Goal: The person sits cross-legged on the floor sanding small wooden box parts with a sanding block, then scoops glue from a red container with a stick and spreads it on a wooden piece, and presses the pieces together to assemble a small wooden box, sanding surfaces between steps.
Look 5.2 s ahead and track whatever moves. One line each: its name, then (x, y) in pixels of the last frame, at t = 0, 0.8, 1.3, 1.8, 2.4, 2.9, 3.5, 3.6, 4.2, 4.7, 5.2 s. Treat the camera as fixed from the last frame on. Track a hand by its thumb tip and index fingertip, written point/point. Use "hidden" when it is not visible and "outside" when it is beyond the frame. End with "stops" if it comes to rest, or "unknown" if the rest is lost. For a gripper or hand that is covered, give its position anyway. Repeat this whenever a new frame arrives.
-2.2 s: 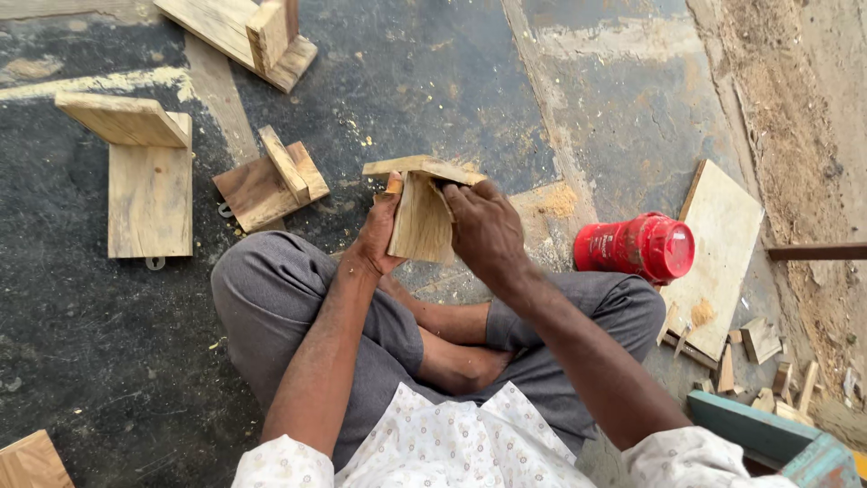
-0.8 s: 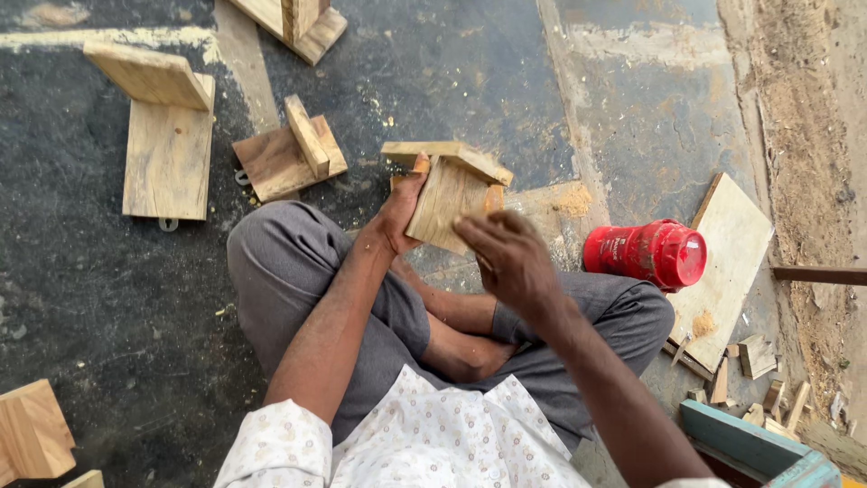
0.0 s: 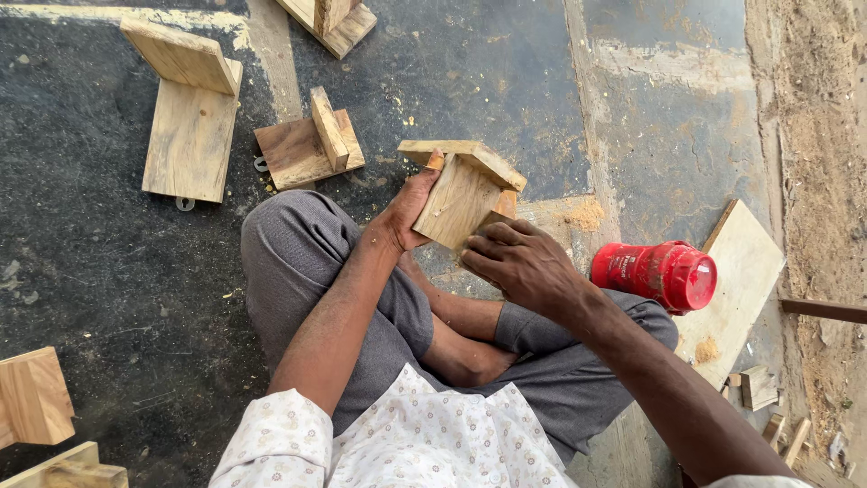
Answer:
pale wooden shelf bracket: (461, 190) (459, 194) (448, 200) (457, 197) (458, 200) (462, 201) (466, 169) (470, 164) (467, 162) (459, 158) (456, 164)
dark flat putty scraper: (485, 233) (489, 228) (463, 190) (480, 188) (480, 196) (438, 270) (556, 276) (554, 273) (538, 260) (496, 193) (498, 186)
left hand: (436, 155)/(475, 168) (436, 159)/(472, 173) (430, 162)/(473, 179) (428, 161)/(477, 182) (430, 164)/(478, 184) (418, 165)/(474, 183) (442, 144)/(472, 162) (454, 133)/(475, 155) (490, 132)/(471, 149) (456, 204)/(465, 143) (454, 208)/(467, 149)
right hand: (478, 267)/(457, 249) (486, 267)/(462, 247) (475, 205)/(460, 179) (489, 210)/(482, 183) (483, 212)/(472, 187) (467, 279)/(444, 256) (553, 271)/(547, 255) (556, 268)/(551, 254) (539, 255)/(538, 244) (515, 207)/(503, 192) (514, 189)/(501, 188)

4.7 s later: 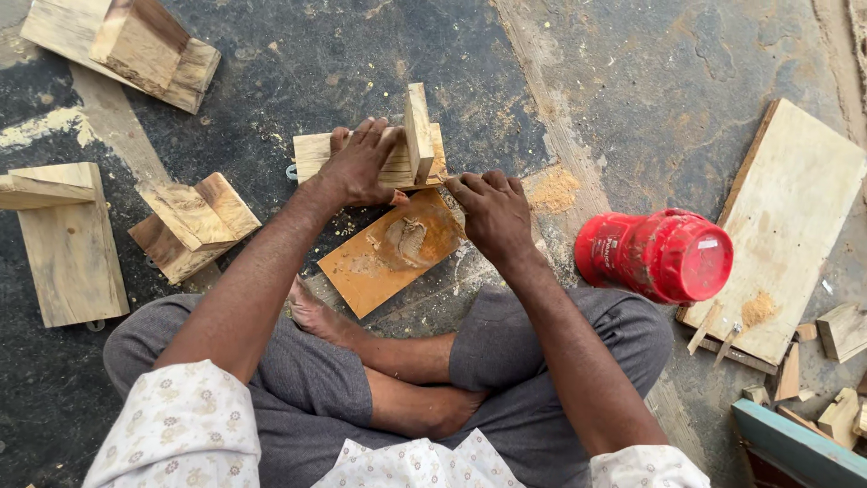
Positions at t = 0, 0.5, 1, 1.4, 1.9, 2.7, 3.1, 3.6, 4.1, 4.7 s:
pale wooden shelf bracket: (390, 153) (392, 159) (392, 159) (393, 157) (386, 163) (379, 158) (347, 146) (339, 158) (335, 160) (314, 176)
dark flat putty scraper: (442, 184) (446, 173) (473, 190) (448, 145) (437, 191) (494, 255) (487, 243) (488, 245) (480, 247) (433, 290)
left hand: (405, 205)/(397, 128) (408, 207)/(405, 134) (402, 207)/(405, 134) (391, 213)/(401, 138) (386, 213)/(397, 141) (342, 218)/(333, 121) (358, 215)/(297, 154) (316, 154)/(274, 103) (304, 106)/(294, 93) (246, 153)/(227, 156)
right hand: (469, 195)/(451, 180) (464, 171)/(450, 172) (481, 200)/(470, 184) (467, 148)/(444, 147) (447, 200)/(431, 202) (497, 247)/(496, 225) (491, 240)/(491, 219) (490, 241)/(490, 224) (482, 243)/(482, 224) (437, 276)/(433, 257)

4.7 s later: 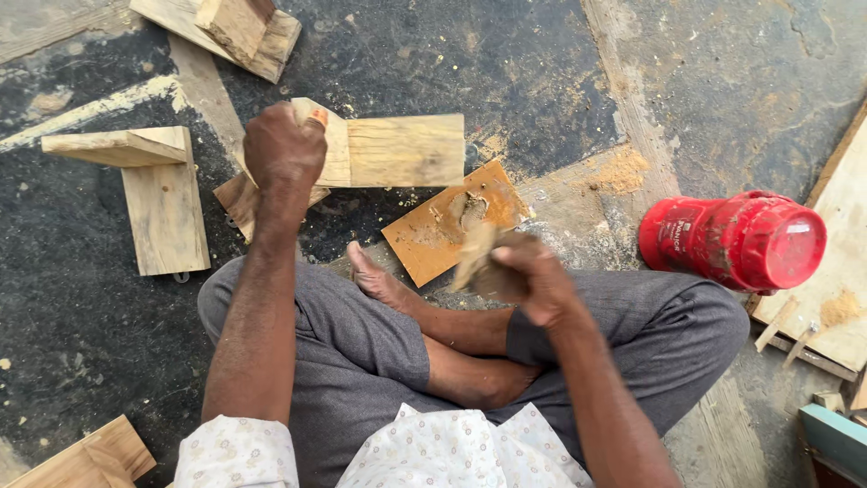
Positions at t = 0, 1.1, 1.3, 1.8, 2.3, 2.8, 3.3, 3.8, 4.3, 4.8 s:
pale wooden shelf bracket: (379, 149) (344, 107) (373, 125) (459, 197) (464, 191) (458, 193) (475, 190) (467, 191) stops
dark flat putty scraper: (490, 266) (401, 227) (479, 222) (536, 219) (454, 218) (464, 176) (547, 162) (506, 181) (505, 190) (500, 188)
orange board with putty: (455, 222) (476, 185) (523, 141) stops
left hand: (319, 125)/(302, 127) (277, 91)/(260, 93) (314, 107)/(296, 106) (425, 149)/(395, 161) (422, 139)/(418, 125) (435, 131)/(435, 129) (452, 130)/(438, 117) (447, 138)/(438, 128) stops
right hand: (496, 251)/(491, 234) (415, 215)/(410, 208) (496, 210)/(489, 196) (529, 231)/(533, 211) (451, 233)/(443, 210) (467, 190)/(458, 195) (541, 172)/(524, 158) (499, 197)/(489, 189) (501, 200)/(490, 177) (497, 203)/(486, 181)

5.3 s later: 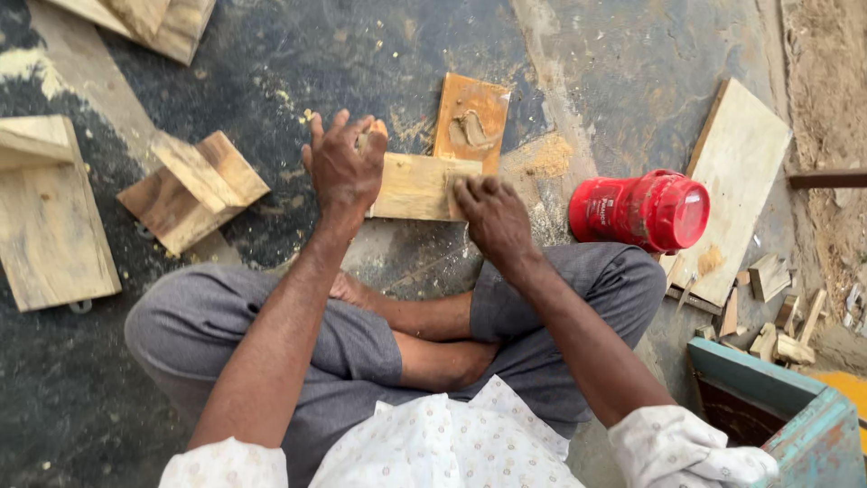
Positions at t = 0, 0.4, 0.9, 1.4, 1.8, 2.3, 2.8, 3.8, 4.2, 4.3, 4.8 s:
pale wooden shelf bracket: (404, 184) (411, 182) (406, 181) (410, 177) (418, 176) (413, 177) (399, 173) (416, 187) (410, 192) (409, 188) (417, 170)
dark flat putty scraper: (466, 194) (472, 210) (446, 187) (447, 192) (417, 209) (447, 163) (404, 180) (405, 174) (391, 172) (398, 166) (496, 162)
left hand: (385, 130)/(373, 119) (382, 129)/(371, 120) (387, 128)/(375, 120) (391, 121)/(379, 114) (396, 121)/(383, 113) (389, 110)/(382, 111) (376, 102)/(366, 112) (370, 97)/(358, 109) (363, 105)/(354, 130) (363, 103)/(362, 136) (367, 83)/(369, 121)
right hand: (480, 206)/(462, 183) (488, 202)/(464, 188) (460, 208)/(441, 190) (449, 209)/(432, 194) (436, 217)/(421, 198) (449, 176)/(431, 175) (415, 179)/(398, 178) (406, 173)/(383, 175) (389, 183)/(400, 179) (403, 179)/(412, 178) (506, 157)/(481, 168)

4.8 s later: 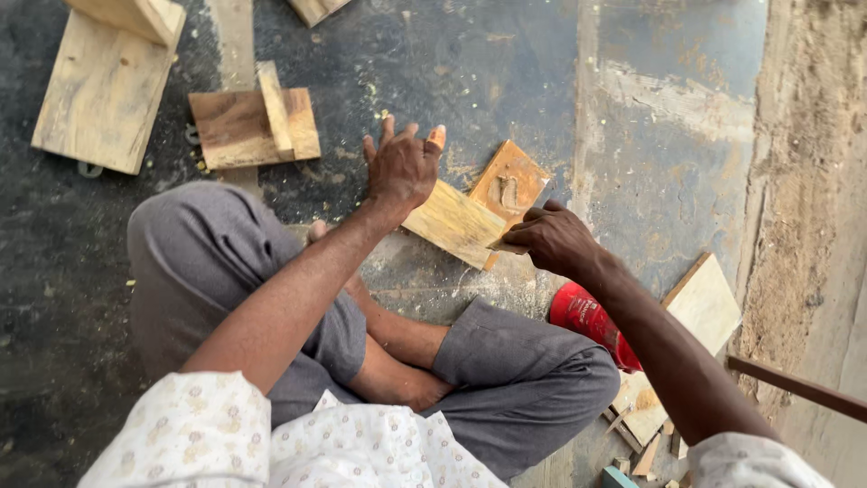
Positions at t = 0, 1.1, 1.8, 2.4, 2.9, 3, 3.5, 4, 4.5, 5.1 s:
pale wooden shelf bracket: (444, 217) (441, 214) (444, 212) (448, 204) (437, 222) (438, 224) (431, 230) (442, 217) (430, 236) (442, 217)
dark flat putty scraper: (509, 241) (475, 217) (451, 234) (438, 217) (455, 202) (447, 204) (429, 207) (510, 252) (417, 221) (562, 247)
right hand: (520, 241)/(495, 241) (484, 234)/(473, 216) (463, 244)/(451, 235) (449, 215)/(433, 203) (462, 204)/(436, 202) (449, 204)/(432, 204) (422, 216)/(408, 212) (516, 253)/(491, 253) (413, 221)/(401, 220) (560, 259)/(548, 242)

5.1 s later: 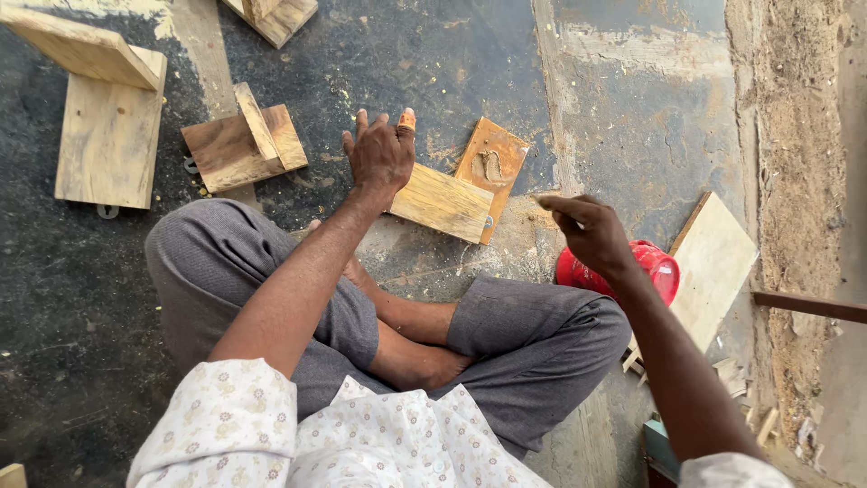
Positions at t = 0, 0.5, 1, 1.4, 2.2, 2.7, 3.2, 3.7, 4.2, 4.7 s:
pale wooden shelf bracket: (431, 198) (409, 195) (390, 185) (404, 191) (408, 196) (411, 188) (417, 181) (419, 183) stops
dark flat putty scraper: (553, 205) (527, 271) (520, 271) (512, 263) (513, 263) (491, 252) (440, 211) (455, 189) (486, 181) (468, 190)
left hand: (413, 109)/(402, 147) (463, 224)/(479, 172) (427, 241)/(473, 171) (425, 217)/(384, 119) (419, 205)/(383, 128) (406, 196)/(395, 158) (409, 195)/(408, 157) stops
right hand: (553, 217)/(539, 203) (540, 268)/(537, 247) (534, 271)/(535, 248) (525, 261)/(525, 238) (524, 260)/(523, 237) (484, 258)/(489, 240) (430, 228)/(431, 206) (460, 212)/(451, 184) (487, 191)/(477, 180) (473, 205)/(462, 177)

